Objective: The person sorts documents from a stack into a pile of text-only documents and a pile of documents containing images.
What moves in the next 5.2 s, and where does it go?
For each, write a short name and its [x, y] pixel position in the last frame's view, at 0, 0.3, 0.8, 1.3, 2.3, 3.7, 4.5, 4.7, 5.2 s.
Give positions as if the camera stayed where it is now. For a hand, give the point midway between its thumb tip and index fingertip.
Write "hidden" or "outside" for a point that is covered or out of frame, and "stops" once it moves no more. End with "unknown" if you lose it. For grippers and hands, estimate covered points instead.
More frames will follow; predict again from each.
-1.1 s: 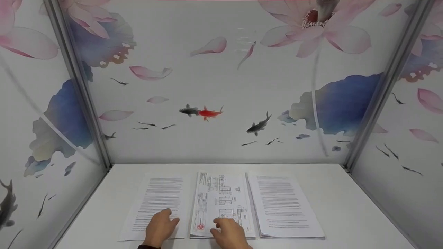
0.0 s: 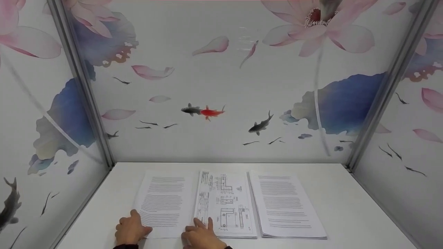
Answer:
text-only printed paper sheet: [161, 203] [163, 203] [165, 198] [166, 182] [209, 176] [274, 197] [284, 202] stops
left hand: [148, 222] [146, 217] [138, 204] [139, 195] [184, 192] [255, 213] [265, 219] [264, 220] [265, 226]
right hand: [186, 245] [185, 245] [184, 239] [191, 219] [239, 190] [306, 212] [319, 219] stops

